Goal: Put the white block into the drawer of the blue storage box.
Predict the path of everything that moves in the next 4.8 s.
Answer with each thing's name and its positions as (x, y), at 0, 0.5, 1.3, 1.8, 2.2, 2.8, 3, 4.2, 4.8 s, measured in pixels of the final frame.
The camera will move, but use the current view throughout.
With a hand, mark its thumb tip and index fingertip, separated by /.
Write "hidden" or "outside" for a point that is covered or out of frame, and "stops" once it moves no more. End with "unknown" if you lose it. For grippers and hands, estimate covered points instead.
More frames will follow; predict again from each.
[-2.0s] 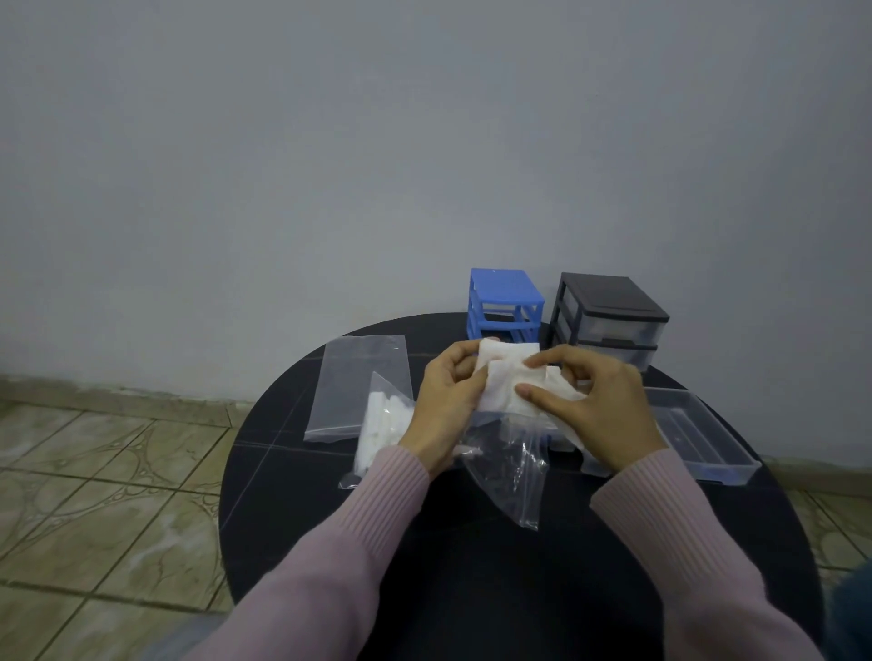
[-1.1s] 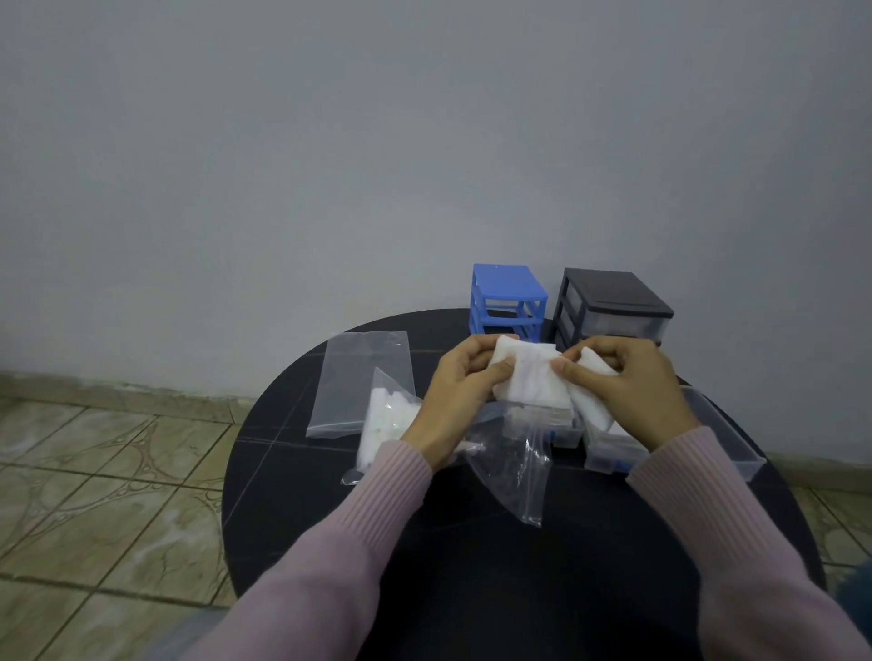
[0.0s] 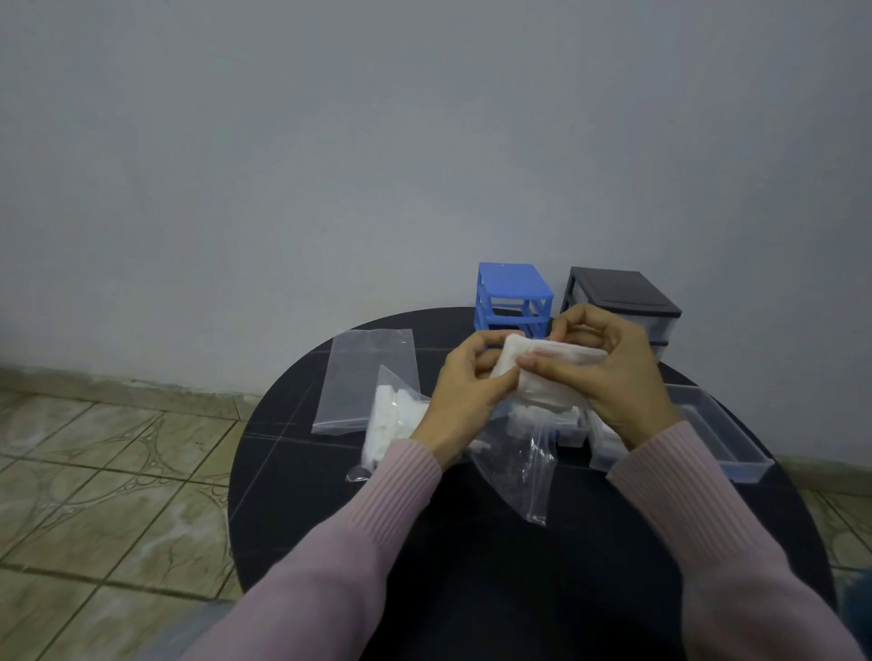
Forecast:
stack of white cotton pads: (540, 368) (530, 367) (511, 349) (522, 343) (534, 350) (537, 355) (542, 361) (606, 383) (601, 389)
left hand: (516, 370)/(519, 341) (501, 332)/(533, 336) (492, 342)/(489, 303) (507, 354)/(517, 331) (521, 349)/(523, 337) (523, 355)/(525, 344) (528, 359)/(532, 350) (521, 354)/(531, 330) (525, 362)/(537, 335)
right hand: (519, 363)/(547, 346) (502, 346)/(534, 328) (511, 353)/(525, 313) (519, 366)/(534, 323) (535, 362)/(553, 323) (539, 366)/(542, 352) (544, 368)/(553, 356) (627, 376)/(632, 376) (630, 376)/(632, 376)

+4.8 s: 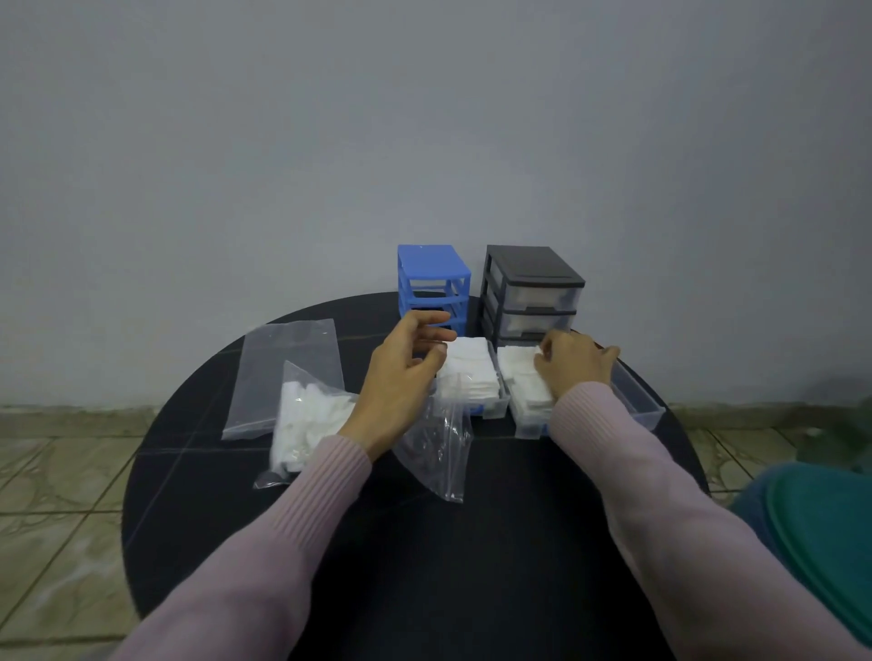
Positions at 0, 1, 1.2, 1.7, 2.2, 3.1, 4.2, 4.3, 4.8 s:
clear zip bag of cotton pads: (338, 423) (338, 423) (338, 423) (339, 423) (342, 426) (480, 414) (471, 399) (466, 396) (425, 416)
crumpled bunch of white cotton pads: hidden hidden hidden hidden hidden hidden (515, 397) (534, 395) (539, 405)
left hand: (441, 341)/(451, 314) (437, 341)/(445, 313) (422, 334)/(434, 312) (303, 369)/(275, 345) (313, 413)/(270, 398) (440, 404)/(434, 348) (418, 385)/(403, 347) (415, 386)/(402, 350) (383, 401)/(367, 373)
right hand: (545, 346)/(548, 345) (509, 373)/(507, 343) (506, 354)/(505, 334) (466, 419)/(453, 418) (445, 412)/(422, 414) (510, 415)/(500, 374) (515, 398)/(517, 370) (529, 398)/(516, 365) (523, 392)/(516, 379)

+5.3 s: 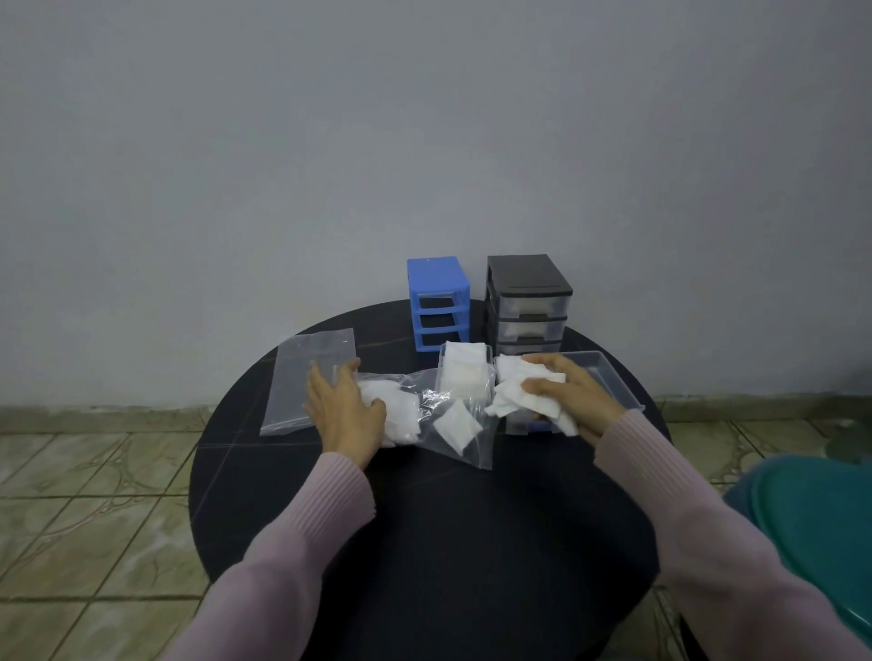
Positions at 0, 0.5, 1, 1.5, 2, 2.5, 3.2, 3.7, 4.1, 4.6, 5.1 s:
clear zip bag of cotton pads: (414, 414) (405, 355) stops
crumpled bunch of white cotton pads: (531, 391) (528, 356) (525, 317) (520, 280) (477, 263) (465, 273) (467, 269) (481, 255) (501, 254) (474, 264) (469, 285)
small stack of white cotton pads: hidden hidden hidden (460, 288) (438, 284) (430, 291) (444, 288) (454, 277) (431, 270) stops
left hand: (372, 400)/(354, 358) (408, 368)/(407, 337) (452, 319)/(475, 331) (451, 282)/(456, 277) (438, 272)/(439, 268) (436, 280)/(445, 278) (439, 256)/(460, 268) (441, 255)/(460, 263) (408, 259)/(412, 251) (437, 244)/(449, 257) (424, 253)/(429, 260)
right hand: (520, 382)/(518, 360) (522, 348)/(530, 324) (527, 307)/(534, 286) (521, 272)/(529, 250) (471, 256)/(483, 231) (462, 270)/(463, 244) (460, 272)/(462, 244) (476, 255)/(479, 228) (498, 261)/(492, 223) (475, 270)/(464, 236) (470, 268)/(446, 248)

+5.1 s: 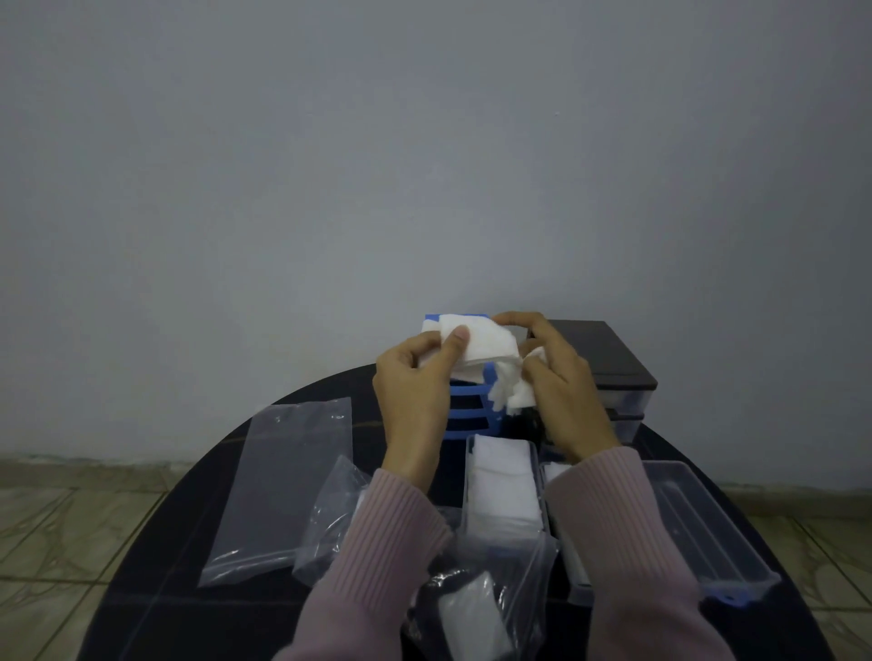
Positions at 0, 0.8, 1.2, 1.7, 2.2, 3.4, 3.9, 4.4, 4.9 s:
crumpled bunch of white cotton pads: (523, 377) (549, 374) (551, 373) (555, 377) (569, 374) (537, 364) (545, 352) (552, 347) (540, 350)
small stack of white cotton pads: (471, 346) (486, 346) (493, 348) (490, 356) (460, 343) (466, 345) (435, 351) (458, 355) (466, 347)
left hand: (459, 327)/(465, 335) (484, 337)/(482, 328) (482, 331)/(495, 341) (490, 345)/(487, 343) (451, 342)/(474, 324) (460, 327)/(468, 322) (415, 344)/(423, 355) (442, 348)/(473, 334) (495, 348)/(498, 342)
right hand: (524, 351)/(493, 323) (508, 344)/(518, 352) (514, 345)/(520, 355) (515, 353)/(525, 369) (544, 334)/(549, 353) (503, 340)/(504, 338) (512, 340)/(524, 321) (536, 329)/(553, 315) (521, 320)/(514, 328)

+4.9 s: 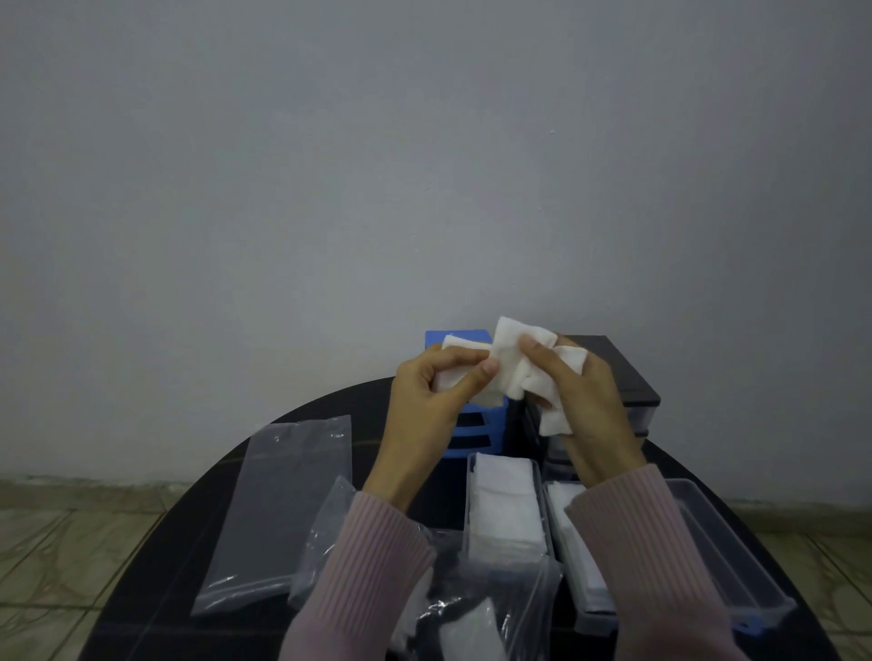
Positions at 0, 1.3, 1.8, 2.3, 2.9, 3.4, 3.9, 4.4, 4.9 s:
crumpled bunch of white cotton pads: (540, 367) (541, 375) (544, 375) (549, 381) (557, 382) (537, 375) (545, 364) (544, 381) (545, 413)
small stack of white cotton pads: (465, 364) (461, 378) (460, 375) (462, 373) (465, 406) (491, 417) (465, 391) (461, 392) (481, 402)
left hand: (494, 365)/(497, 358) (484, 361)/(488, 358) (478, 357)/(485, 357) (469, 353)/(480, 355) (450, 379)/(491, 384) (491, 374)/(513, 395) (450, 369)/(452, 337) (444, 373)/(479, 384) (474, 367)/(480, 405)
right hand: (519, 336)/(512, 344) (495, 361)/(505, 358) (525, 362)/(542, 347) (518, 350)/(508, 369) (517, 383)/(521, 396) (498, 382)/(498, 384) (522, 361)/(531, 330) (518, 367)/(503, 381) (488, 404)/(506, 421)

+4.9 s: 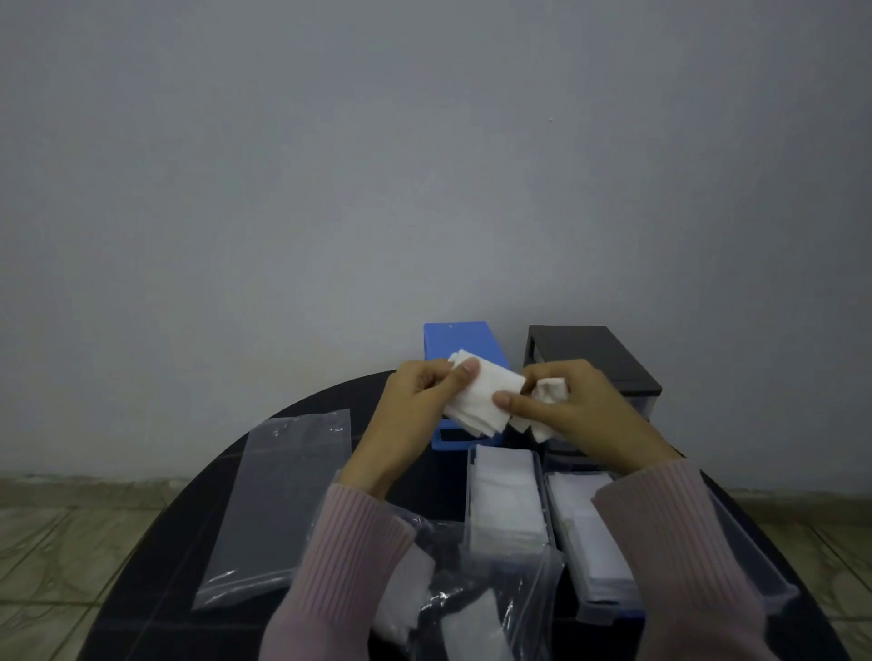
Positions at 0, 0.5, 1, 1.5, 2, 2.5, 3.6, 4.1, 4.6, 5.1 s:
crumpled bunch of white cotton pads: (546, 403) (545, 394) (530, 393) (548, 378) (549, 371) (527, 367) (557, 357) (542, 362) (540, 361) (526, 348)
small stack of white cotton pads: (481, 394) (482, 372) (476, 373) (406, 354) (443, 365) (469, 369) (462, 359) (482, 356) (452, 353) (459, 356)
left hand: (474, 358)/(481, 396) (452, 359)/(483, 341) (462, 352)/(485, 342) (378, 348)/(382, 321) (430, 371)/(459, 342) (470, 344)/(476, 366) (481, 367)/(479, 326) (476, 341)/(499, 336) (442, 354)/(451, 312) (452, 353)/(441, 302)
right hand: (488, 395)/(507, 412) (499, 362)/(511, 369) (487, 365)/(506, 374) (528, 356)/(521, 337) (526, 349)/(527, 307) (509, 356)/(485, 328) (502, 334)/(510, 332) (487, 345)/(496, 344) (514, 343)/(540, 317) (490, 342)/(500, 324)

